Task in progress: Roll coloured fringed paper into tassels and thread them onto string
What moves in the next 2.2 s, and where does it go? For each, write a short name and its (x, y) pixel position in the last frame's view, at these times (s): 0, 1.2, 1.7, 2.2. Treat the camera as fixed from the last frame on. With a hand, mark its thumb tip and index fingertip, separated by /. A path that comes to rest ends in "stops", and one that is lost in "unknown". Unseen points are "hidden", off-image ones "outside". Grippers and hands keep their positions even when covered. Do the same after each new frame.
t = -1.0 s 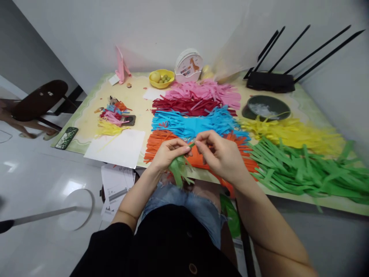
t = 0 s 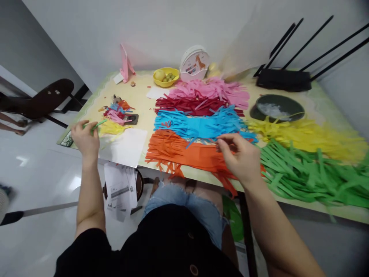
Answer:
green fringed paper tassel: (94, 129) (108, 130) stops
orange fringed paper sheet: hidden (201, 153) (196, 140) (140, 72)
left hand: (103, 128)/(103, 124) (194, 155)/(195, 157) (177, 125)/(180, 125) (136, 91)/(134, 90)
right hand: (215, 143)/(213, 142) (209, 162)/(207, 157) (201, 161)/(196, 149) (212, 154)/(206, 150)

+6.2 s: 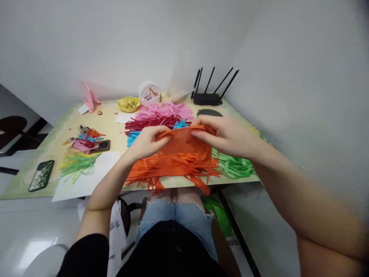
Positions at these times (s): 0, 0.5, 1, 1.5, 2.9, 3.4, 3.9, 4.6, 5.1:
orange fringed paper sheet: (181, 142) (187, 140) (190, 144) (200, 152) (196, 150) (193, 151) (191, 148) (192, 150) (189, 147)
left hand: (172, 138)/(172, 140) (173, 137)/(175, 135) (166, 148)/(176, 140) (184, 152)/(174, 157) (179, 154)/(184, 153) (184, 152)/(176, 157) (178, 147)/(181, 144) (186, 150)/(182, 152) (179, 149)/(182, 144)
right hand: (193, 134)/(193, 137) (209, 138)/(201, 134) (222, 141)/(205, 146) (216, 151)/(198, 125) (221, 150)/(209, 152) (208, 152)/(197, 146) (206, 147)/(200, 144) (208, 153)/(201, 156) (203, 148)/(197, 146)

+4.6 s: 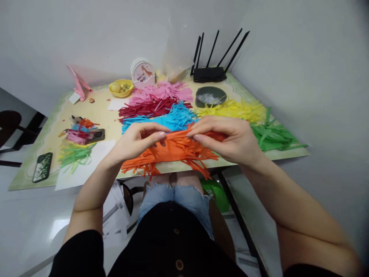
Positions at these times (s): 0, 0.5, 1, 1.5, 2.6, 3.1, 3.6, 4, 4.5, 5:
orange fringed paper sheet: (178, 135) (175, 132) (177, 140) (177, 145) (163, 123) (165, 154) (157, 146) (158, 143) (156, 160) (157, 161)
left hand: (170, 136)/(169, 138) (163, 136)/(168, 130) (156, 142)/(164, 145) (171, 145)/(172, 149) (155, 112)/(159, 112) (159, 135)/(160, 140) (161, 126)/(159, 130) (169, 125)/(170, 128) (162, 140)/(160, 142) (162, 143)/(158, 143)
right hand: (195, 137)/(187, 141) (190, 132)/(184, 130) (197, 140)/(187, 145) (193, 152)/(181, 155) (171, 116)/(168, 117) (195, 92)/(196, 91) (195, 88)/(195, 90) (171, 125)/(170, 124) (162, 139)/(161, 137) (160, 140)/(162, 139)

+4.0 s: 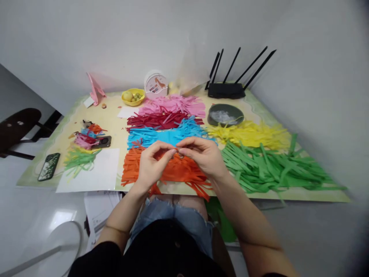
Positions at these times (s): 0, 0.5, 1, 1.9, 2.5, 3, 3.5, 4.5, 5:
orange fringed paper sheet: (160, 168) (156, 185) (157, 188) (148, 195) (64, 175) (73, 170) stops
blue fringed paper sheet: hidden hidden hidden hidden hidden (164, 140) (175, 140) (162, 142) (150, 144)
left hand: (175, 149)/(176, 153) (165, 165)/(163, 166) (165, 169)/(161, 166) (150, 180)/(150, 181) (75, 168)/(71, 168) (151, 146)/(153, 145) (172, 148)/(171, 144) unknown
right hand: (177, 152)/(176, 148) (164, 166)/(164, 162) (163, 168)/(166, 164) (150, 177)/(156, 174) (178, 158)/(177, 159) (180, 150)/(176, 148) (182, 145)/(180, 145) (178, 138)/(173, 133) (153, 143)/(152, 127)

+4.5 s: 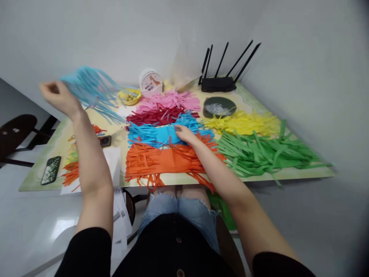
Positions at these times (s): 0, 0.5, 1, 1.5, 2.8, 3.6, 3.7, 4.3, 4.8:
blue fringed paper sheet: (162, 136) (152, 137) (174, 129) (185, 132) (184, 133) (188, 143) stops
right hand: (176, 133)/(171, 128) (155, 136)/(152, 122) (186, 125)/(189, 124) (207, 126)/(199, 127) (192, 137)/(199, 132) (213, 139)/(205, 144) (209, 141)/(205, 145) (201, 139)/(201, 138) (206, 140)/(197, 141)

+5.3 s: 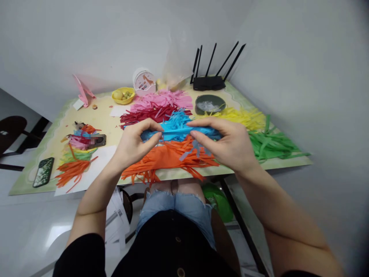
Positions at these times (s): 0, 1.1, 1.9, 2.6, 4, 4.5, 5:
blue fringed paper sheet: (175, 133) (175, 144) (179, 153) (162, 130) (155, 149) stops
left hand: (163, 136)/(163, 135) (164, 145)/(169, 142) (163, 145)/(169, 145) (149, 113)/(151, 115) (152, 134)/(149, 139) (157, 131)/(155, 135) (157, 130)/(154, 134)
right hand: (192, 134)/(187, 128) (193, 145)/(180, 150) (169, 148)/(170, 151) (172, 115)/(170, 117) (195, 103)/(197, 101) (205, 100)/(205, 99) (199, 98)/(199, 97)

